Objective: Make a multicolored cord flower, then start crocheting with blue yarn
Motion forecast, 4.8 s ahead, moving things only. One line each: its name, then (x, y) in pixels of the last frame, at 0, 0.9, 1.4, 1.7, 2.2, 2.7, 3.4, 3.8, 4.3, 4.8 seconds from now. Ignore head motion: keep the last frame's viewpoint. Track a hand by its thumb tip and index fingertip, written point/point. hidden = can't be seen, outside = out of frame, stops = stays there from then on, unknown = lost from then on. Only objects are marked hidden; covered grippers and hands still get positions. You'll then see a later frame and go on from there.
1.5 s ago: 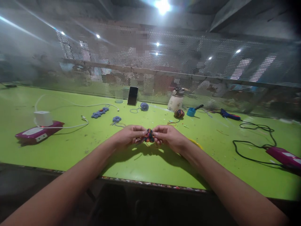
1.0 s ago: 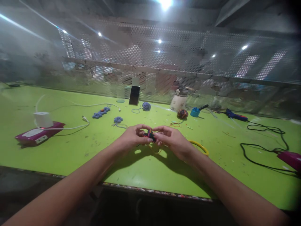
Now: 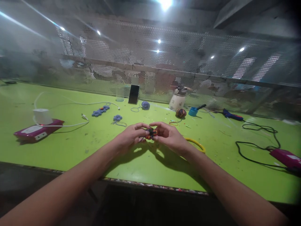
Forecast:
multicolored cord flower: (151, 134) (152, 136) (151, 138) (152, 139) (150, 139) (153, 140) (153, 138) (151, 138) (151, 139) (149, 131)
left hand: (150, 134)/(151, 130) (151, 140)/(153, 129) (152, 138)/(153, 132) (153, 139)/(155, 131) (150, 132)/(155, 131) (156, 143)/(157, 133) (153, 145)/(157, 133) (151, 144)/(155, 132) (151, 131)/(152, 130) (151, 133)/(152, 126)
right hand: (153, 139)/(150, 126) (154, 136)/(152, 125) (154, 137)/(151, 126) (156, 131)/(152, 126) (154, 136)/(151, 127) (153, 137)/(150, 129) (154, 132)/(150, 132) (155, 137)/(151, 130) stops

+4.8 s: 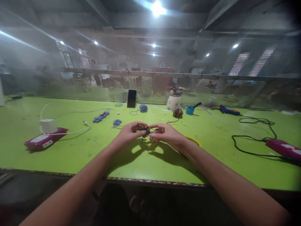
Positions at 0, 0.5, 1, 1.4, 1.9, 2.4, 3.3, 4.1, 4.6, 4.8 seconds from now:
multicolored cord flower: (146, 132) (143, 133) (145, 131) (145, 132) (145, 137) (149, 142) (151, 144) (149, 146) (145, 143) (143, 140)
left hand: (148, 133)/(148, 127) (144, 128)/(147, 130) (146, 128)/(148, 125) (147, 129)/(148, 126) (146, 137)/(150, 132) (153, 144)/(154, 138) (149, 149)/(157, 143) (154, 142)/(156, 144) (151, 135)/(152, 141) (147, 131)/(150, 138)
right hand: (149, 136)/(148, 130) (148, 133)/(151, 140) (143, 140)/(144, 126) (147, 133)/(148, 140) (150, 134)/(155, 142) (150, 137)/(156, 144) (153, 136)/(161, 144) (151, 131)/(156, 141) (164, 119)/(164, 122) (169, 129)/(171, 133)

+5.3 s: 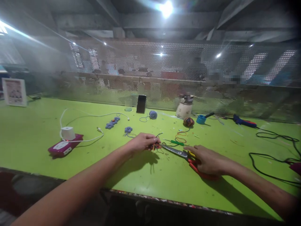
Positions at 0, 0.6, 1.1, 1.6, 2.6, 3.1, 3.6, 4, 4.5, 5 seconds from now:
multicolored cord flower: (155, 145) (153, 137) (153, 142) (156, 144) (158, 146) (158, 148) (157, 147) (158, 146) (159, 152) (159, 152)
green-handled crochet hook: (176, 143) (176, 143) (173, 144) (181, 134) (174, 153) (175, 152) (174, 153) (175, 151) (174, 157) (173, 157)
left hand: (161, 140)/(162, 144) (157, 130)/(158, 134) (157, 134)/(160, 138) (158, 137)/(163, 140) (159, 153)/(166, 143) (157, 154)/(166, 144) (156, 149)/(165, 143) (159, 148)/(165, 141) (159, 155)/(167, 148) (157, 156)/(166, 147)
right hand: (195, 163)/(185, 152) (188, 145)/(185, 145) (176, 143)/(178, 144) (181, 137)/(178, 137) (174, 150)/(174, 151) (175, 149)/(175, 150) (174, 149)/(176, 151) (175, 147)/(177, 151) (174, 152)/(173, 153) (171, 155)/(166, 154)

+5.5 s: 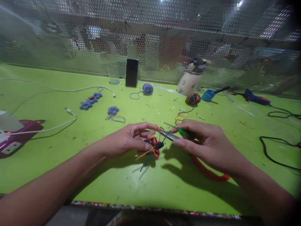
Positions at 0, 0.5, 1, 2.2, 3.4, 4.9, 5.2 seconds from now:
multicolored cord flower: (153, 147) (157, 149) (158, 147) (158, 151) (157, 141) stops
green-handled crochet hook: (182, 131) (167, 142) (170, 139) (170, 144) (176, 123) (173, 140) (171, 141)
left hand: (154, 149)/(162, 132) (159, 148)/(158, 142) (160, 152)/(163, 150) (160, 154)/(162, 156) (157, 143)/(159, 146) (151, 142)/(156, 141) (152, 143)/(158, 142)
right hand: (173, 140)/(171, 136) (158, 147)/(164, 152) (160, 144)/(165, 150) (163, 147)/(163, 149) (177, 129)/(171, 128) (175, 143)/(170, 145) (174, 145)/(168, 146)

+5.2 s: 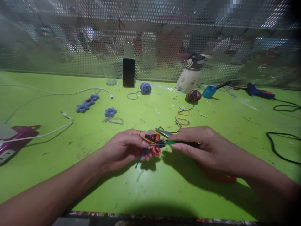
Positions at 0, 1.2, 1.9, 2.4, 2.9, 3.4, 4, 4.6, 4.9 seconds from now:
multicolored cord flower: (154, 144) (155, 154) (155, 140) (158, 140) (157, 136) (156, 136) (155, 134) (148, 138) (148, 139)
green-handled crochet hook: (171, 143) (174, 152) (167, 141) (167, 139) (168, 137) (168, 137) (169, 137) (166, 139) (167, 140)
left hand: (150, 146)/(157, 144) (151, 156)/(158, 155) (149, 129)/(150, 127) (154, 138)/(150, 140) (152, 133)/(147, 138) (152, 134)/(147, 136) (149, 128)/(146, 135) stops
right hand: (174, 147)/(168, 148) (178, 158)/(170, 159) (168, 144)/(169, 151) (168, 143)/(166, 148) (170, 140)/(166, 144) (172, 140)/(165, 141) (170, 142)/(163, 144) (169, 144)/(163, 138) (175, 145)/(168, 137)

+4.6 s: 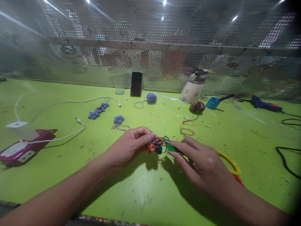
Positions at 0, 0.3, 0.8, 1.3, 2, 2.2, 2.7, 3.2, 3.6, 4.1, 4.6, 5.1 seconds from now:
multicolored cord flower: (156, 146) (155, 147) (157, 155) (158, 165) (157, 163) (158, 163) (162, 158) (161, 152) (163, 162) (159, 163) (162, 173) (162, 168)
green-handled crochet hook: (172, 148) (173, 149) (178, 158) (179, 169) (180, 159) (178, 159) (182, 140) (177, 147) (177, 142) (172, 151) (178, 142) (187, 131)
left hand: (157, 135)/(154, 142) (158, 137)/(155, 144) (163, 147)/(160, 152) (165, 153)/(162, 159) (164, 152)/(163, 158) (164, 153)/(162, 158) (162, 154)/(164, 152) (163, 158)/(167, 146) (165, 162)/(167, 158) (165, 161)/(164, 159) (167, 176)/(167, 172) (166, 171)/(166, 166)
right hand: (175, 153)/(169, 146) (181, 155)/(174, 146) (187, 162)/(185, 166) (181, 171)/(181, 178) (184, 162)/(178, 162) (181, 164)/(176, 164) (184, 148)/(180, 154) (169, 154)/(173, 163) (168, 153)/(171, 158) (166, 164)/(165, 162) (170, 150)/(173, 155) (179, 135)/(178, 136)

